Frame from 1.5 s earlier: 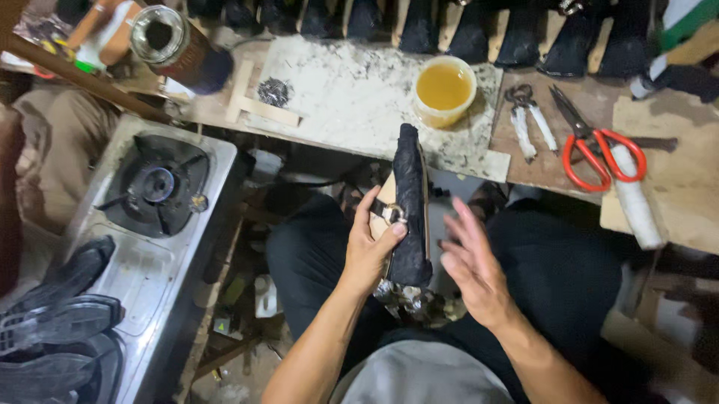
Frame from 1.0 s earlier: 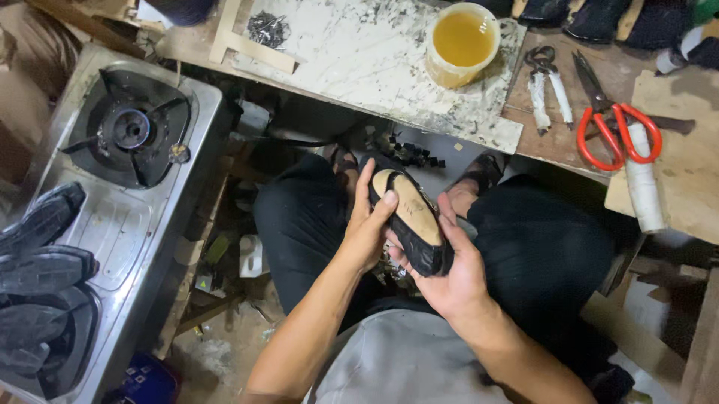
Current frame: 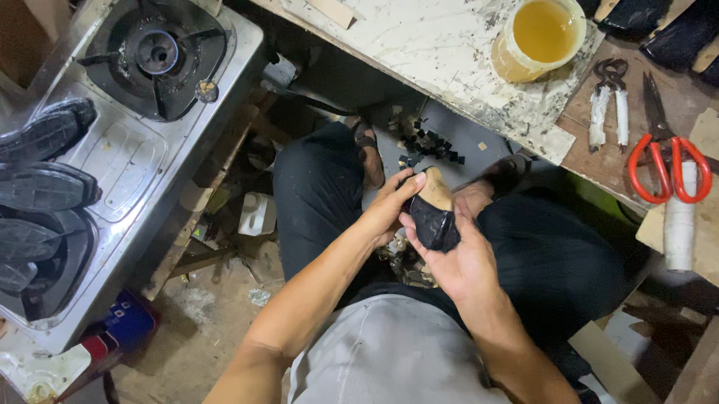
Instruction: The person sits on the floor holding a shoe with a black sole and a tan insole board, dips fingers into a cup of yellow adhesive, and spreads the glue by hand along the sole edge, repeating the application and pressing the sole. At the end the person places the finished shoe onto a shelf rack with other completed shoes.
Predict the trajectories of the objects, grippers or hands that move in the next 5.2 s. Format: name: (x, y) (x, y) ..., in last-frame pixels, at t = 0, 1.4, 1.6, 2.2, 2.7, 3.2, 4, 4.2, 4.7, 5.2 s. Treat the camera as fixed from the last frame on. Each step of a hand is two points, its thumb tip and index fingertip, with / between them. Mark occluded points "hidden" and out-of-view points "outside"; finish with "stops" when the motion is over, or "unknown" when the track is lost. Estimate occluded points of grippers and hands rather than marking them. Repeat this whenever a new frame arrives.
black shoe with tan insole board: (430, 210) (421, 178) (418, 178) (418, 177) (417, 176) (401, 179) (391, 184) (389, 185) (353, 213) (384, 211)
left hand: (418, 177)/(416, 171) (398, 204)/(406, 153) (396, 209)/(402, 155) (396, 210)/(395, 150) (393, 197)/(398, 142) (403, 198)/(412, 163) (389, 202)/(395, 172) (387, 204)/(387, 174) (326, 202)/(365, 190) (347, 194)/(375, 170)
right hand: (459, 207)/(441, 192) (419, 271)/(446, 241) (421, 276)/(446, 246) (426, 280)/(451, 251) (420, 276)/(460, 230) (431, 271)/(448, 232) (439, 272)/(457, 228) (439, 270)/(455, 230) (499, 149)/(519, 121) (514, 88)/(534, 78)

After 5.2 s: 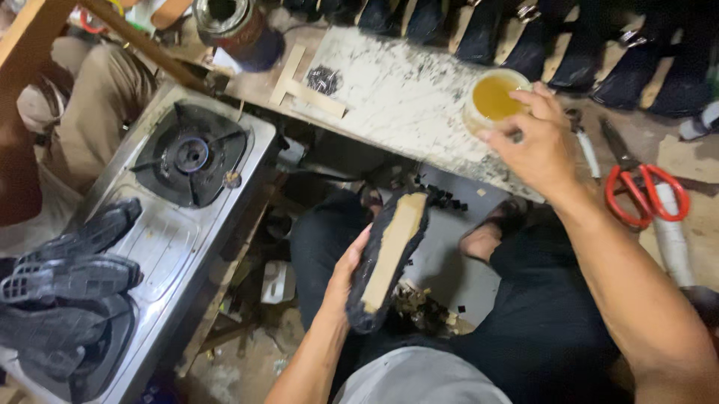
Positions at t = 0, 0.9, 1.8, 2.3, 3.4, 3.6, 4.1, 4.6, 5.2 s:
black shoe with tan insole board: (389, 260) (437, 253) (436, 256) (433, 253) (409, 245) (422, 250) (404, 248) (388, 259) (422, 264)
left hand: (353, 249)/(377, 225) (416, 232)/(432, 215) (415, 236)/(432, 222) (410, 251)/(419, 220) (385, 219)/(403, 194) (400, 224)/(414, 200) (376, 232)/(392, 202) (362, 219)/(391, 206) (408, 219)/(431, 203)
right hand: (481, 142)/(497, 132) (431, 308)/(412, 287) (424, 328)/(412, 308) (431, 310)/(419, 286) (426, 285)/(416, 259) (420, 293)/(408, 262) (457, 237)/(451, 216) (486, 128)/(503, 114) (433, 265)/(427, 228)

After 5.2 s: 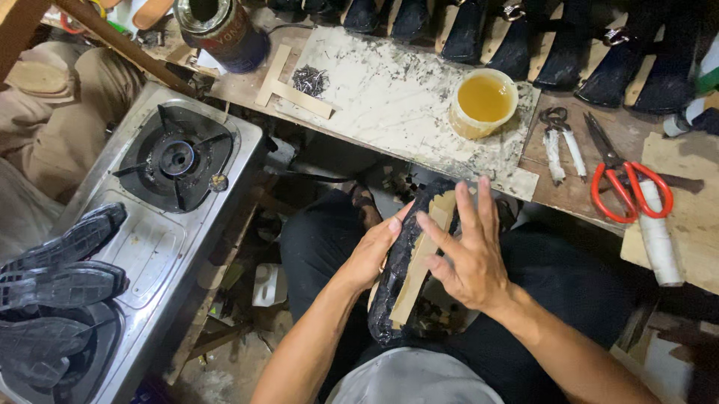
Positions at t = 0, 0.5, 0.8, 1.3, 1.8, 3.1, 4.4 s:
black shoe with tan insole board: (411, 264) (412, 270) (413, 269) (384, 249) (396, 256) (409, 267) (406, 265)
left hand: (396, 219)/(419, 202) (403, 229)/(425, 208) (403, 233)/(423, 212) (347, 214)/(390, 214) (365, 236)/(399, 209) (396, 254)/(416, 214) (387, 260)/(409, 214)
right hand: (421, 264)/(415, 227) (432, 275)/(418, 256) (439, 257)/(426, 238) (466, 144)/(479, 115) (475, 145)/(474, 152) (436, 242)/(427, 222) (418, 247)/(415, 200)

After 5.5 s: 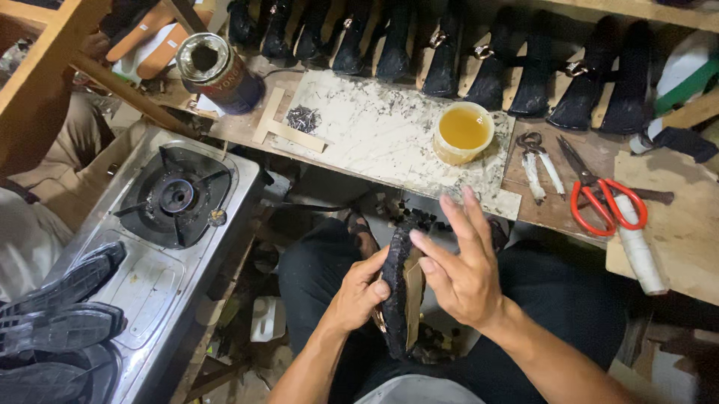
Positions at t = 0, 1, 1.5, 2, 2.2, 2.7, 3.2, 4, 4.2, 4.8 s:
black shoe with tan insole board: (403, 290) (386, 297) (380, 272) (405, 254) (407, 256) (410, 275) (414, 282) (401, 258) (401, 261) (368, 286)
left hand: (387, 289)/(403, 242) (335, 281)/(390, 259) (353, 264)/(373, 237) (381, 245)/(393, 220) (384, 246)/(396, 223) (391, 253)/(411, 243) (394, 256)/(415, 250) (385, 258)/(386, 222) (384, 262)/(385, 226) (344, 282)/(354, 253)
right hand: (422, 268)/(412, 243) (450, 206)/(453, 183) (456, 157)/(466, 151) (395, 331)/(383, 295) (406, 321)/(392, 295) (399, 326)/(384, 303) (405, 335)/(392, 313) (409, 333)/(396, 310) (406, 317)/(394, 294) (449, 164)/(466, 130)

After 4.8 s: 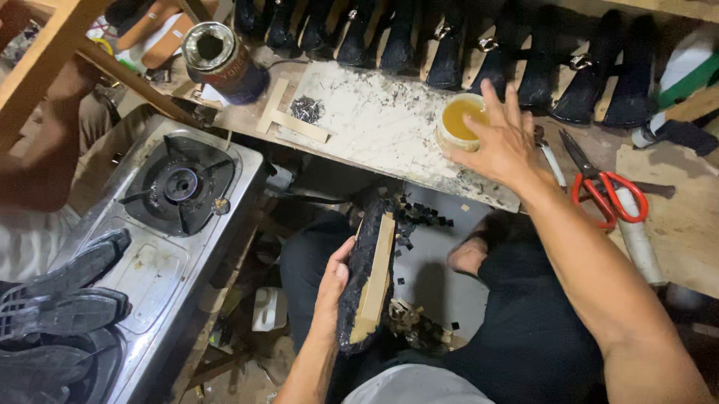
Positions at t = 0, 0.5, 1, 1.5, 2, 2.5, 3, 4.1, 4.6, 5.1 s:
black shoe with tan insole board: (370, 275) (389, 247) (403, 243) (406, 258) (376, 279) (371, 284) (398, 275) (378, 284) (375, 279) (391, 278)
left hand: (345, 270)/(355, 242) (370, 247)/(373, 214) (381, 248)/(382, 211) (383, 268)/(389, 225) (353, 273)/(363, 238) (351, 274)/(363, 244) (380, 269)/(389, 233) (355, 269)/(381, 241) (353, 263)/(375, 237) (372, 266)/(390, 238)
right hand: (451, 155)/(469, 122) (414, 282)/(406, 260) (405, 318)/(392, 294) (420, 286)/(407, 267) (451, 176)/(459, 155) (457, 165)/(468, 169) (410, 280)/(407, 242) (449, 160)/(458, 145) (463, 157)/(470, 162) (422, 252)/(421, 214)

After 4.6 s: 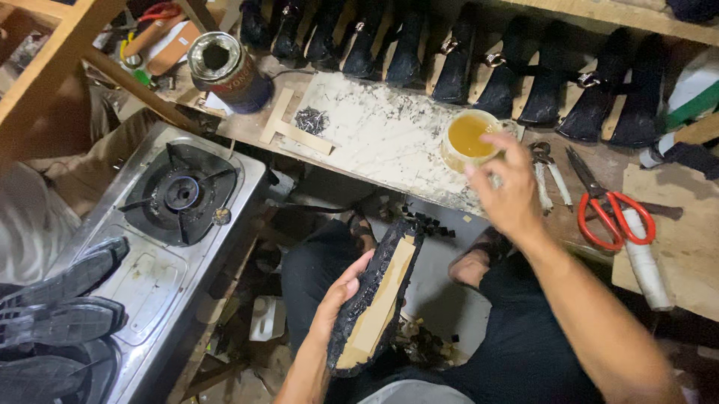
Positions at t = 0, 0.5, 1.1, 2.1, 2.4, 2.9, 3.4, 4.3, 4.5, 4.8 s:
black shoe with tan insole board: (376, 297) (393, 297) (395, 297) (395, 305) (393, 308) (377, 313) (382, 316) (387, 305) (369, 297) (361, 300)
left hand: (355, 282)/(378, 253) (375, 285)/(393, 255) (381, 290)/(396, 256) (381, 309)/(392, 265) (377, 312)/(392, 267) (354, 298)/(384, 269) (359, 301)/(390, 271) (364, 292)/(390, 262) (350, 282)/(389, 273) (340, 285)/(379, 275)
right hand: (468, 174)/(474, 179) (425, 272)/(425, 233) (430, 283)/(424, 254) (449, 274)/(444, 253) (448, 274)/(442, 251) (471, 271)/(454, 251) (444, 289)/(432, 263) (412, 306)/(405, 274) (424, 279)/(431, 259) (460, 161)/(477, 132)

